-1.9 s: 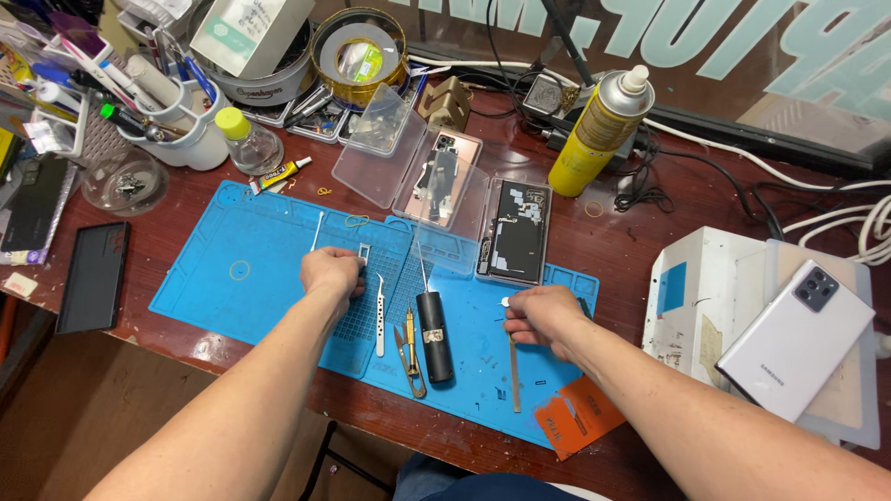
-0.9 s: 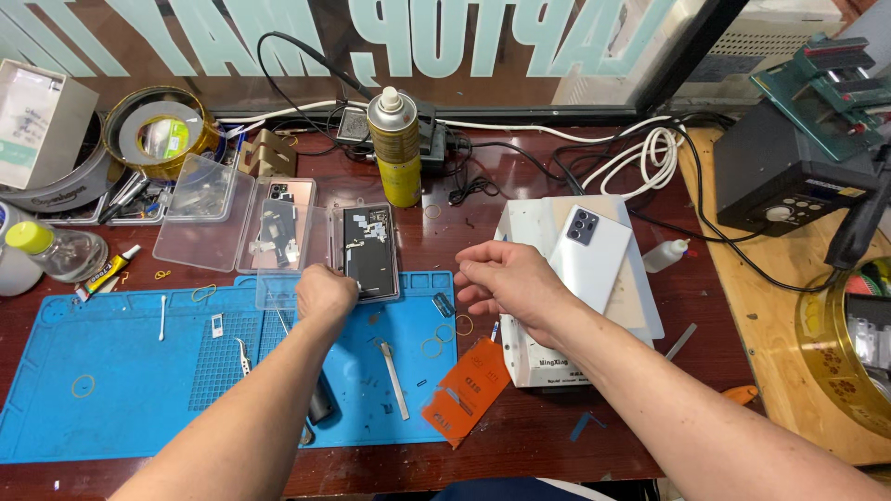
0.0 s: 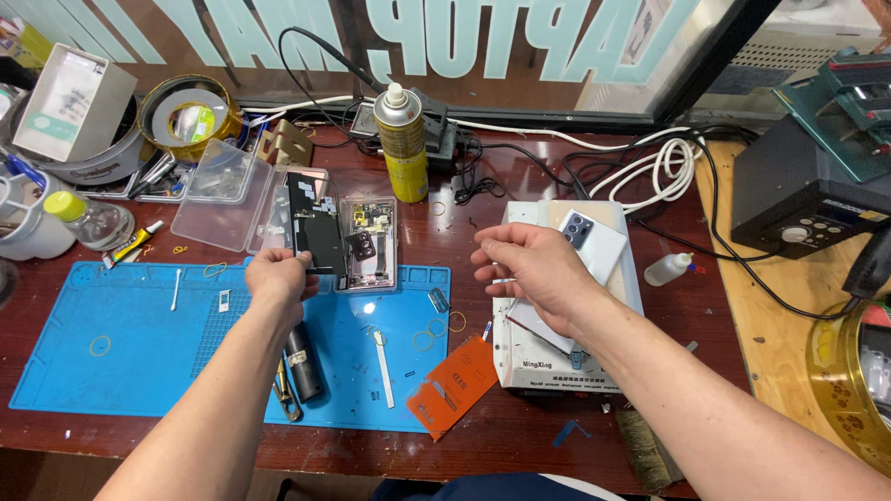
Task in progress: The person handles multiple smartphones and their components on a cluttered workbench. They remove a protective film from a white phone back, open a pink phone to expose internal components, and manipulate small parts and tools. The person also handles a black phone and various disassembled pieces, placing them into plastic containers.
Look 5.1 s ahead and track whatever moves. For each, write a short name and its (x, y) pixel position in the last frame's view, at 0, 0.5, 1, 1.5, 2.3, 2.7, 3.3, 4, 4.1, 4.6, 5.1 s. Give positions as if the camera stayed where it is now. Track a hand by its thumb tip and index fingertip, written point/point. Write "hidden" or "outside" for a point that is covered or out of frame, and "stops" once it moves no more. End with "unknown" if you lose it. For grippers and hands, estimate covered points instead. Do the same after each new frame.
white Samsung phone: (593, 245) (593, 245) (593, 245) (564, 284) (605, 233) (598, 233) (515, 251) (355, 245) (347, 241) (343, 244) (359, 256)
black phone panel with white stickers: (316, 224) (369, 245) (360, 245) stops
clear hinged plastic box: (359, 246) (359, 246) (359, 246) (359, 246) (359, 246) (359, 246) (359, 246) (359, 246) (336, 242) (319, 228) (319, 228)
black charging coil and phone parts: (280, 223) (280, 223) (280, 223) (280, 223) (280, 223) (280, 223) (280, 223) (280, 223) (280, 223) (280, 223) (280, 200)
left hand: (309, 253)/(295, 256) (352, 262)/(342, 263) (441, 244)/(436, 242) (555, 306)/(537, 299) (592, 284)/(587, 275) (611, 290)/(607, 251) (485, 258)/(494, 264) (218, 209)/(228, 227) (221, 206)/(245, 228) (265, 217)/(264, 213) (265, 213)/(243, 194)
right hand: (487, 244)/(477, 242) (477, 248)/(470, 246) (614, 245)/(610, 239) (608, 287)/(626, 264) (689, 256)/(667, 248) (662, 238)/(635, 230) (499, 234)/(481, 244) (282, 211)/(275, 240) (272, 209)/(267, 236) (266, 207)/(276, 230) (290, 218)/(305, 238)

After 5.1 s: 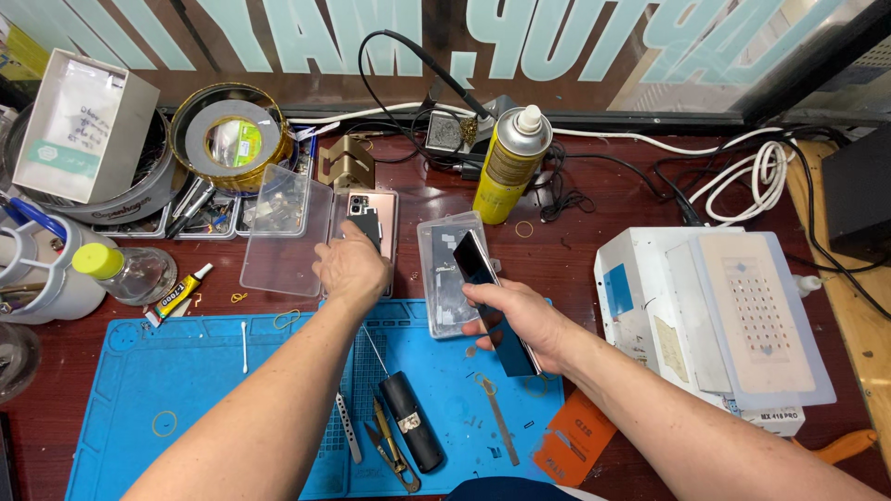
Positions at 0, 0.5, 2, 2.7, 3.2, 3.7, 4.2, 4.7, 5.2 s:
white Samsung phone: (496, 303) (493, 297) (499, 298) (505, 298) (499, 284) (449, 273) (502, 302) stops
pink phone body: (372, 220) (372, 220) (372, 220) (370, 235) (372, 241) (359, 213) (456, 208) (573, 231) (663, 248)
pink phone back cover: (372, 220) (372, 220) (372, 220) (370, 235) (372, 241) (359, 213) (456, 208) (578, 232) hidden
black charging coil and phone parts: (365, 231) (363, 217) (296, 254) (306, 263) stops
left hand: (381, 260)/(351, 239) (380, 243)/(354, 232) (298, 275)/(281, 260) (357, 260)/(354, 245) (382, 259)/(343, 240) (343, 213)/(341, 225) (435, 212)/(450, 223) (657, 296)/(674, 263) (874, 352)/(750, 267)
right hand: (468, 287)/(465, 301) (467, 281)/(463, 298) (476, 276)/(466, 294) (483, 273)/(470, 291) (474, 290)/(496, 261) (433, 304)/(471, 234) (480, 233)/(464, 208) (658, 363)/(633, 294) (820, 411)/(780, 313)

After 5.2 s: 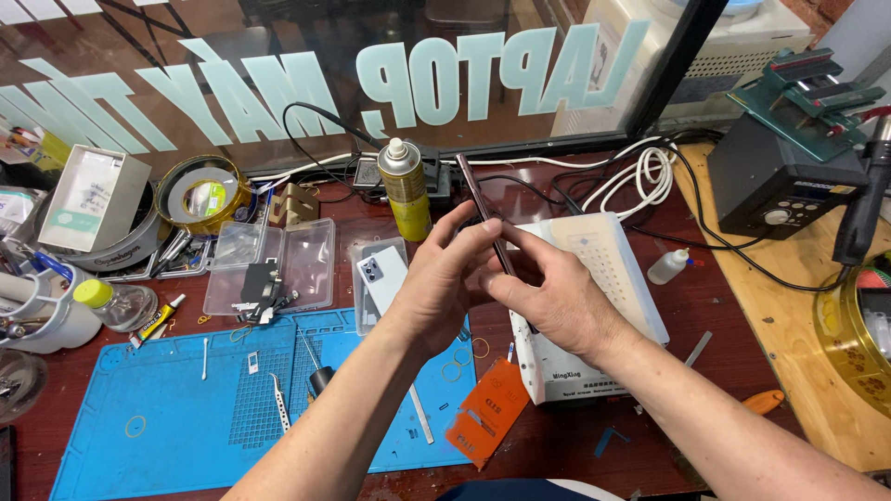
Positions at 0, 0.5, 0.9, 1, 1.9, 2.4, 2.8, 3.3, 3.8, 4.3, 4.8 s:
pink phone body: (486, 220) (524, 225) (523, 217) (520, 217) (512, 234) (514, 234) (519, 235) (493, 228) (486, 235) (483, 249) (482, 266)
left hand: (489, 228)/(476, 204) (555, 230)/(493, 198) (555, 235)/(492, 184) (552, 233)/(486, 181) (540, 241)/(483, 205) (544, 242)/(481, 205) (492, 221)/(487, 207) (459, 214)/(463, 201) (471, 213)/(491, 216) (439, 209)/(511, 217) (433, 218)/(518, 244)
right hand: (488, 282)/(487, 230) (524, 275)/(504, 258) (510, 262)/(491, 258) (507, 266)/(488, 255) (497, 281)/(484, 262) (501, 280)/(488, 265) (515, 250)/(494, 250) (536, 228)/(505, 214) (496, 250)/(488, 223) (505, 238)/(510, 206) (503, 227)/(514, 180)

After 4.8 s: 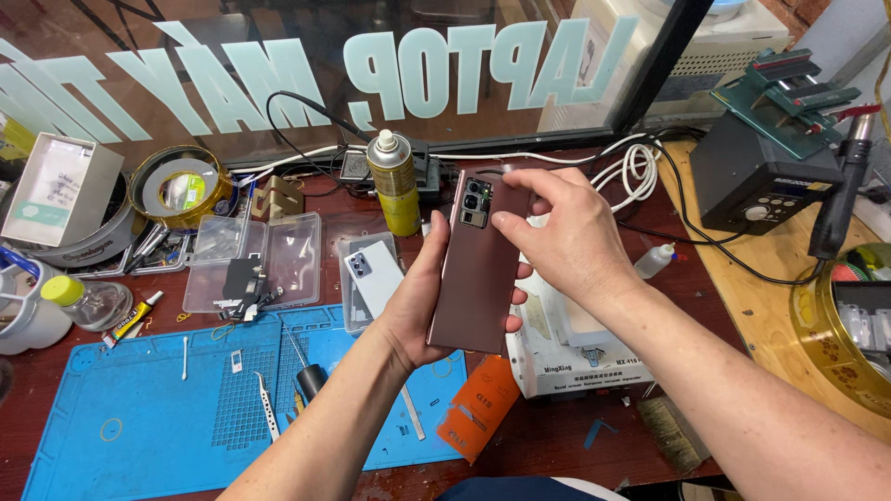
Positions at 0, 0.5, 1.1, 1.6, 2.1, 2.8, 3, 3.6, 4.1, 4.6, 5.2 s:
white Samsung phone: (376, 277) (376, 277) (376, 277) (376, 277) (376, 277) (376, 277) (376, 277) (376, 277) (376, 277) (376, 277) (342, 270)
pink phone body: (476, 262) (472, 277) (484, 275) (457, 257) (457, 249) (467, 235) (470, 240) (470, 239) (372, 284) (219, 368) (211, 375)
pink phone back cover: (476, 262) (472, 277) (485, 278) (523, 268) (519, 278) (506, 330) (503, 334) (504, 326) (413, 276) (327, 255) (236, 234)
left hand: (428, 212)/(513, 240) (457, 225)/(511, 264) (479, 242)/(507, 277) (425, 221)/(483, 229) (462, 283)/(480, 244) (461, 245)/(438, 222) (444, 247)/(445, 220) (444, 245)/(445, 214) (344, 276)/(359, 279) (217, 355)/(175, 372) (196, 348)/(165, 350)
right hand: (499, 222)/(510, 174) (507, 210)/(507, 195) (517, 195)/(509, 188) (554, 173)/(552, 163) (530, 223)/(550, 158) (506, 256)/(501, 252) (511, 263)/(500, 258) (515, 257)/(505, 259) (462, 260)/(470, 199) (391, 254)/(374, 222) (333, 307)/(354, 243)

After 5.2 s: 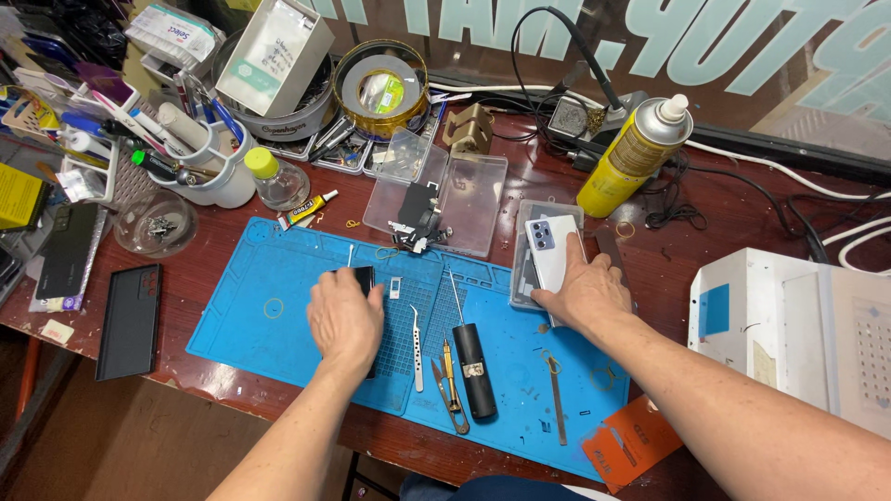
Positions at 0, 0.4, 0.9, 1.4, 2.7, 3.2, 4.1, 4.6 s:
white Samsung phone: (554, 259) (559, 259) (565, 264) (619, 269) outside (873, 403) (886, 424) outside
pink phone body: (361, 299) (348, 313) stops
small SIM tray: (395, 288) (395, 288) (401, 285) (536, 176) (853, 240) (799, 229) (757, 221) (752, 244)
left hand: (385, 289)/(355, 278) (394, 296)/(386, 292) (393, 298)/(391, 288) (551, 198)/(545, 193) outside outside (862, 258)/(873, 210) (851, 281)/(853, 268)
right hand: (533, 298)/(576, 231) (539, 295)/(583, 266) (544, 275)/(589, 254) (614, 286)/(621, 269) outside (874, 421)/(857, 388) outside/(844, 382) outside/(852, 395)

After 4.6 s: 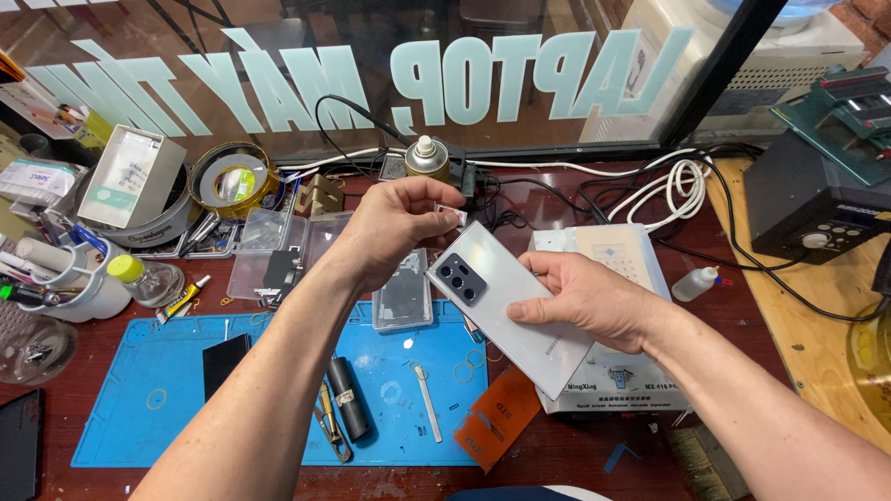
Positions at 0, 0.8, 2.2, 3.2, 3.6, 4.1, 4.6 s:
white Samsung phone: (511, 308) (572, 288) (570, 287) (574, 285) (576, 289) (579, 290) (570, 302)
small SIM tray: (451, 214) (482, 230) (478, 233) hidden hidden (499, 232) hidden
left hand: (458, 216)/(460, 208) (479, 233)/(484, 228) (473, 236)/(480, 228) (478, 230)/(485, 228) (483, 234)/(493, 232) (489, 236)/(491, 222) (488, 244)/(508, 234)
right hand: (509, 312)/(497, 293) (547, 266)/(499, 305) (535, 256)/(499, 309) (552, 254)/(499, 299) (557, 253)/(502, 299) (543, 272)/(491, 308) (536, 275)/(490, 320)

